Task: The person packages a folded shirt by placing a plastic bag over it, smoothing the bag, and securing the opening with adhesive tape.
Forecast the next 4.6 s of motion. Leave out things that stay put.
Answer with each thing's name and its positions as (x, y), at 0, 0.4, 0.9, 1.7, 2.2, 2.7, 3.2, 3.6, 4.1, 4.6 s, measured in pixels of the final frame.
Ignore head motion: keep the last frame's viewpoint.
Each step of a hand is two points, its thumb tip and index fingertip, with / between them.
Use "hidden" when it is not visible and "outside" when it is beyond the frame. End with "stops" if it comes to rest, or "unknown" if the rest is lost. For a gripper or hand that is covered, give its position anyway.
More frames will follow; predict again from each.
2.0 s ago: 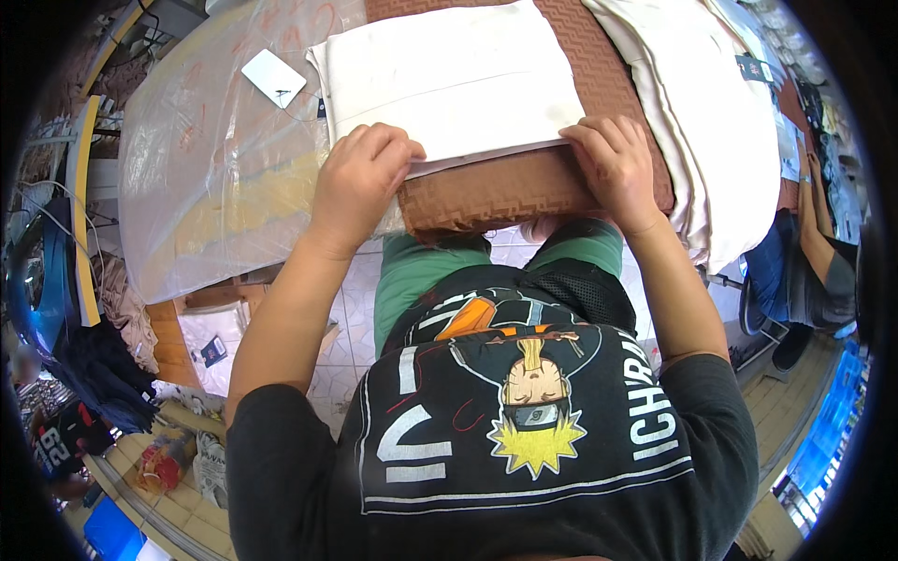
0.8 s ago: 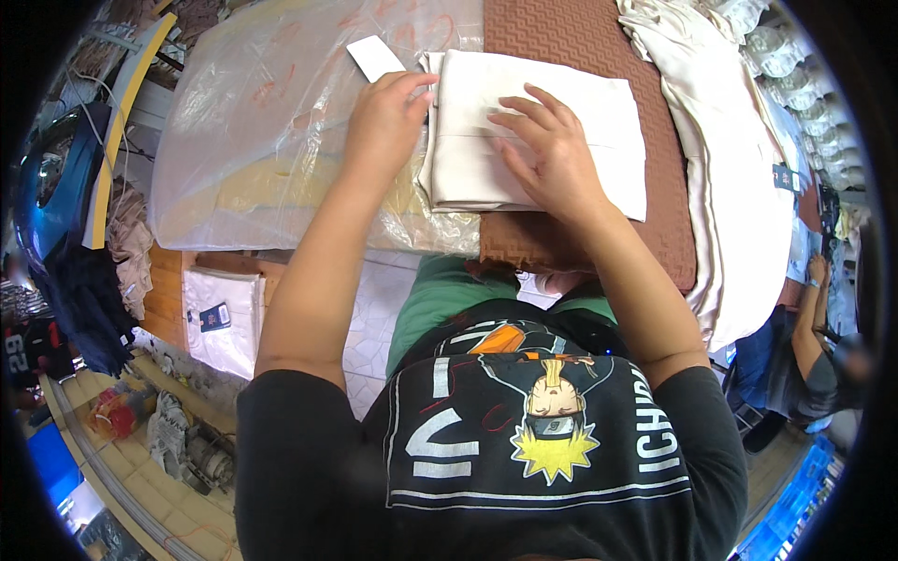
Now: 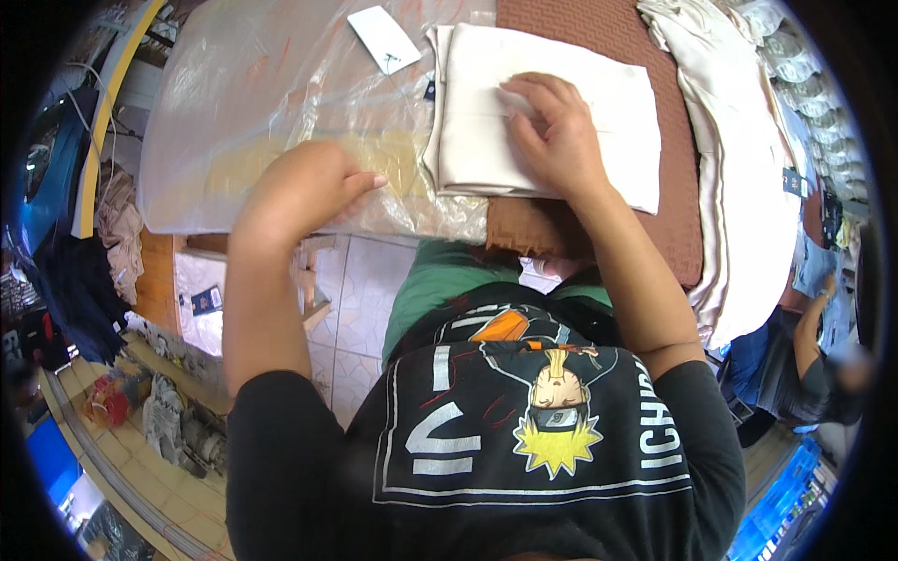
folded cream shirt with hang tag: (544, 118) (542, 116) (547, 112) (559, 111) (733, 193) (568, 192) (563, 193) (574, 200) (577, 203) (558, 198)
left hand: (373, 180)/(353, 184) (442, 178)/(422, 181) (444, 161)/(442, 164) (427, 65)/(459, 52) outside (536, 77)/(522, 55) (541, 59)/(530, 51) (586, 49)/(570, 50) (519, 38)/(503, 29) (504, 54)/(487, 53)
right hand: (518, 113)/(511, 89) (474, 199)/(463, 158) (486, 175)/(469, 147) (512, 168)/(498, 139) (835, 189)/(837, 141) (650, 126)/(639, 122) (647, 127)/(640, 119) (581, 125)/(630, 81) (627, 188)/(612, 207) (648, 125)/(648, 127)

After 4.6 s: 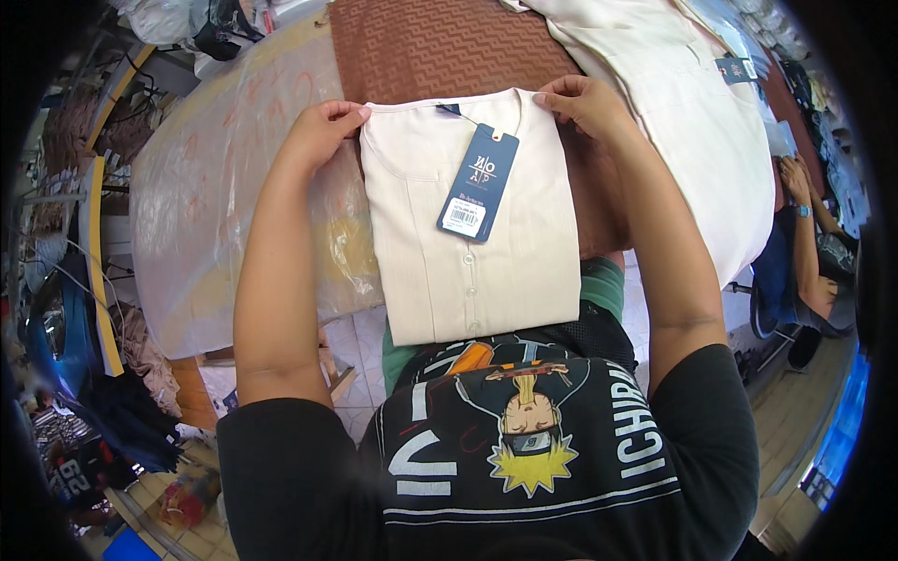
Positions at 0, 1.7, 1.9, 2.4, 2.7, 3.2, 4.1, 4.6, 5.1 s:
folded cream shirt with hang tag: (474, 219) (475, 225) (475, 225) (473, 222) (473, 217) (473, 211) (468, 208) (468, 199) (450, 153)
left hand: (366, 110)/(360, 112) (393, 132)/(417, 104) (384, 157)/(390, 125) (388, 231)/(369, 213) (398, 210)/(386, 204) (384, 241)/(365, 257) (476, 300)/(481, 291) (402, 256)/(406, 249) (382, 79)/(390, 94)
right hand: (537, 100)/(543, 100) (528, 243)/(504, 221) (561, 230)/(544, 198) (576, 239)/(577, 252) (564, 248)/(558, 258) (557, 252)/(549, 250) (476, 121)/(473, 97) (533, 134)/(526, 132) (549, 215)/(531, 212)

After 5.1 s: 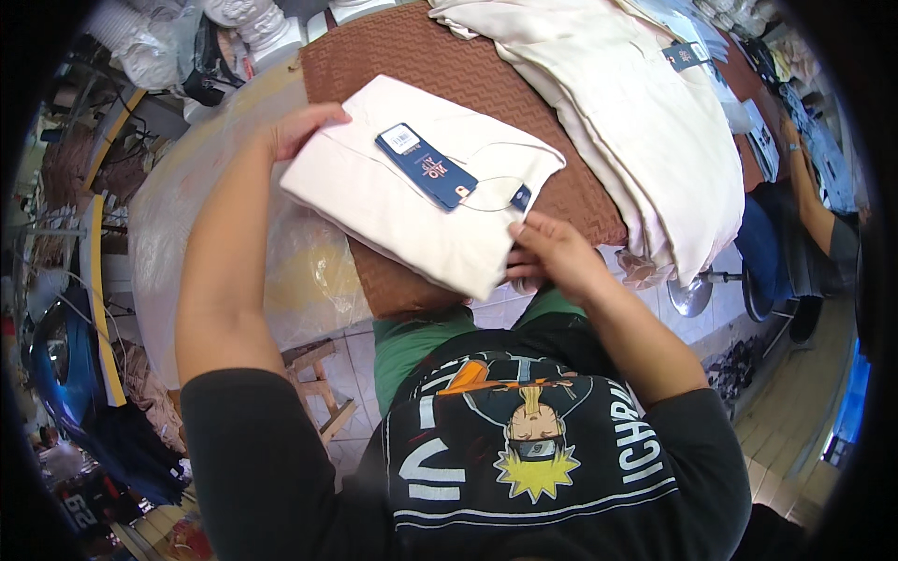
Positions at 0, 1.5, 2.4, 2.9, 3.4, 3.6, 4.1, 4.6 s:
left hand: (351, 116)/(360, 130) (381, 157)/(353, 125) (523, 236)/(529, 189) (523, 239)/(526, 175) (529, 239)/(535, 178) (530, 239)/(536, 179) (536, 247)/(538, 184) (477, 162)/(494, 132)
right hand: (511, 224)/(496, 225) (556, 192)/(554, 192) (560, 184)/(557, 188) (555, 170)/(548, 174) (561, 175)/(559, 182) (569, 178)/(568, 185) (603, 222)/(603, 224) (731, 145)/(729, 139)

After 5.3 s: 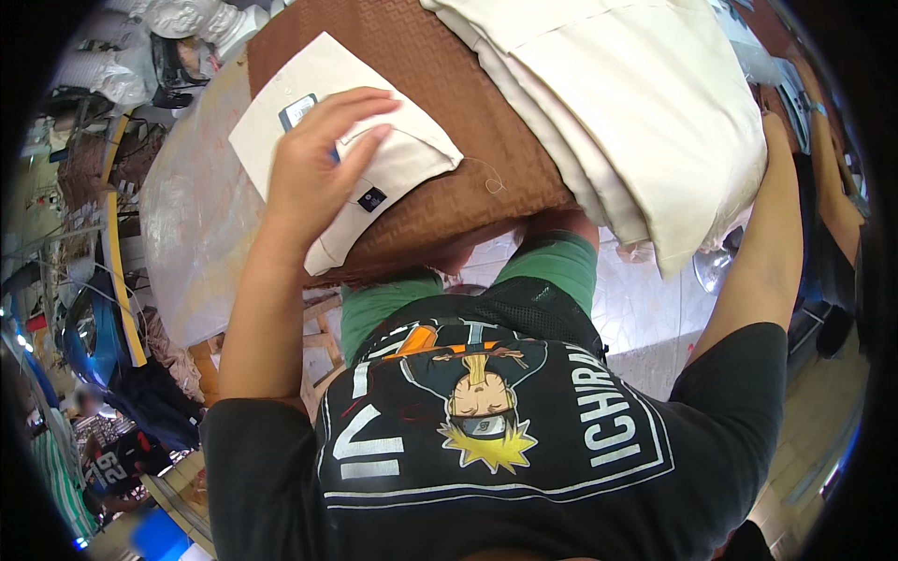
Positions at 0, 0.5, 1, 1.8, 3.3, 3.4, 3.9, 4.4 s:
folded cream shirt with hang tag: (344, 143) (344, 143) (328, 154) (335, 149) stops
small thread snips: (712, 99) (643, 91) (490, 182) (606, 170) hidden hidden (746, 105) (746, 105)
left hand: (385, 132)/(391, 110) (460, 159)/(458, 148) (446, 134)/(442, 133) (380, 273)/(384, 264) (351, 240)/(356, 180) (354, 233)/(358, 175) (375, 212)/(375, 156) unknown
right hand: (751, 104)/(757, 111) (653, 106)/(638, 82) (470, 191)/(488, 187) (577, 171)/(578, 160) (712, 40)/(714, 31) (706, 41)/(707, 34) (746, 64)/(748, 62) (753, 74)/(749, 92)

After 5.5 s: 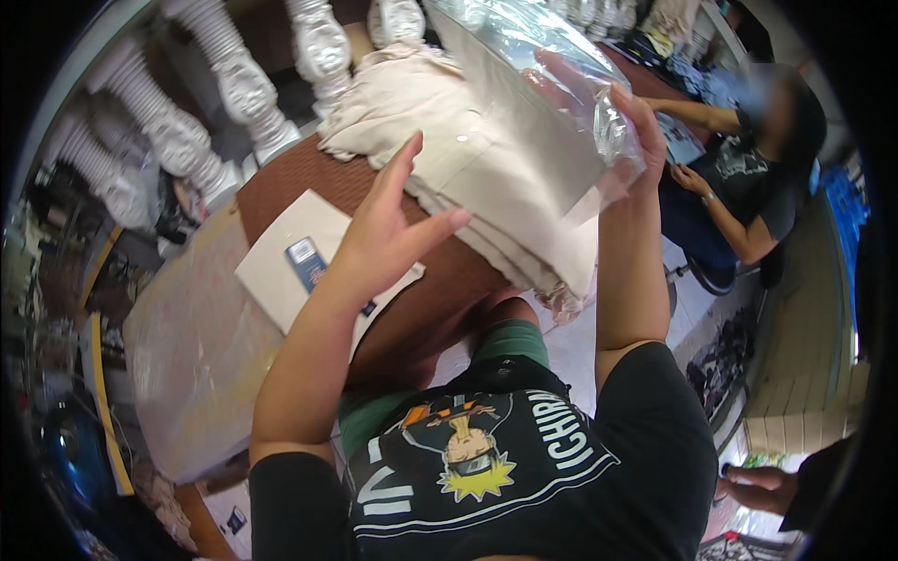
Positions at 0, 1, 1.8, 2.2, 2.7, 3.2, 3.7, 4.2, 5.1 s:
clear plastic bag: (547, 91) (399, 142) (312, 222) (250, 293) (269, 287) (242, 325) (223, 366) (222, 372) (209, 388)
white paper sheet: (526, 112) (379, 139) (283, 250) (247, 299) (259, 285) (247, 316) (225, 363) (209, 382) (209, 382)
left hand: (451, 212)/(404, 147) (290, 203)/(290, 194) (244, 307)/(236, 285) (215, 353)/(214, 333) (209, 353)/(208, 338) (204, 376)/(198, 360) (189, 408)/(186, 392) (217, 352)/(196, 347) (223, 342)/(224, 335)
right hand: (623, 86)/(559, 56) (473, 117)/(468, 118) (423, 95)/(434, 73) (357, 171)/(354, 163) (385, 162)/(390, 159) (303, 206)/(304, 170) (274, 199)/(282, 200) (258, 283)/(262, 279) (230, 340)/(232, 337)

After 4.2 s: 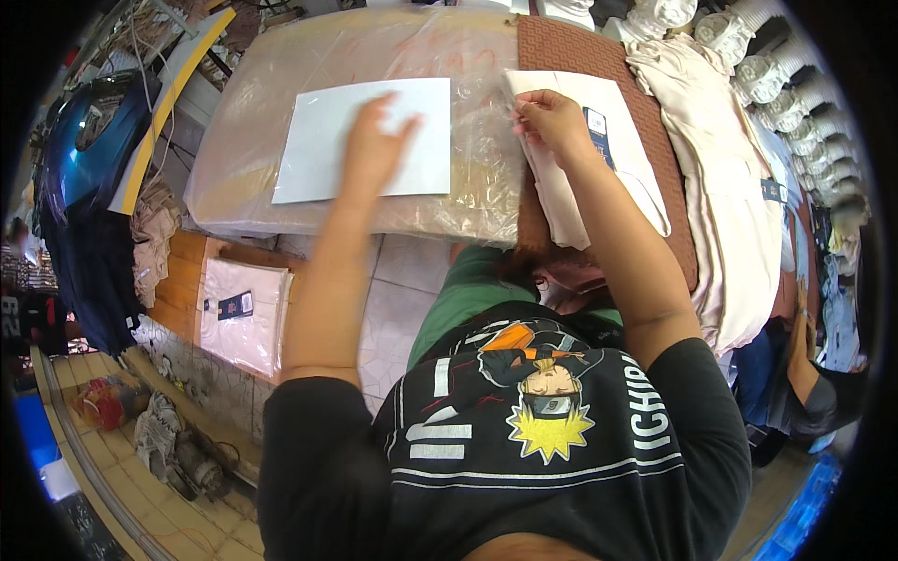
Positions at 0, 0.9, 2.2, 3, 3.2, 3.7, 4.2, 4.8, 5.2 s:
clear plastic bag: (393, 143) (387, 146) (367, 106) (406, 120) (390, 133) (368, 143) (379, 126) stops
white paper sheet: (365, 140) (365, 140) (768, 178) (745, 149) (655, 81) (480, 60) (377, 110) (603, 12) (825, 225)
left hand: (409, 120)/(379, 97) (458, 117)/(454, 111) (302, 146)/(265, 134) (448, 87)/(424, 74) (434, 98)/(419, 91) (311, 93)/(306, 97) (323, 149)/(281, 141) (281, 146)/(266, 137) (377, 42)/(368, 28)
right hand: (519, 101)/(518, 101) (437, 121)/(434, 121) (794, 231)/(792, 225) (778, 205)/(776, 194) (713, 126)/(709, 109) (554, 54)/(552, 44) (414, 95)/(450, 86) (644, 39)/(645, 25) (803, 231)/(803, 234)

